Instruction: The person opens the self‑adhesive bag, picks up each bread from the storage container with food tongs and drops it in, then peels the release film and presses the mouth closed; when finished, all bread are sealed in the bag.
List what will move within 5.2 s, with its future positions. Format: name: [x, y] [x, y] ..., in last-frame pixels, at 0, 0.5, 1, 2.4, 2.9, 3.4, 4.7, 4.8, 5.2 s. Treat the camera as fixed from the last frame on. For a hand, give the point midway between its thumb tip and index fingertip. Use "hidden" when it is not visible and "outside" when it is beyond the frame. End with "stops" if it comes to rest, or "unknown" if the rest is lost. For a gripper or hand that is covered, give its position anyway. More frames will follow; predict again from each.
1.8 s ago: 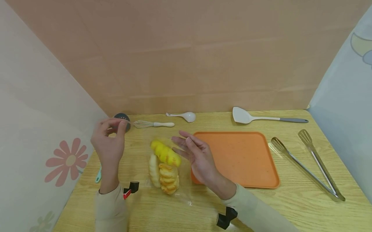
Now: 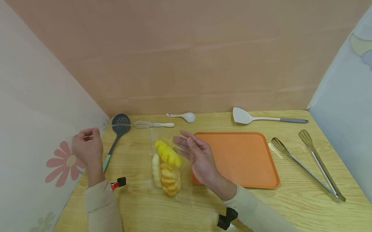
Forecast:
left hand: [94, 130] [116, 145] [118, 143] [151, 131] [150, 137] [143, 141] stops
right hand: [186, 136] [186, 136] [186, 136] [186, 136] [187, 135] [188, 135] [196, 140] stops

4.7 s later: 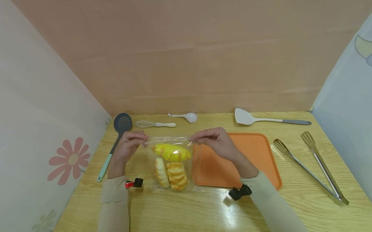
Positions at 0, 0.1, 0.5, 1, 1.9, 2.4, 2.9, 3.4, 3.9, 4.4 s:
left hand: [148, 139] [147, 140] [147, 139] [152, 137] [152, 137] [152, 135] [155, 135] [153, 132] stops
right hand: [197, 140] [197, 141] [197, 143] [192, 140] [196, 135] [195, 136] [197, 134] [200, 130] [201, 130] [204, 129]

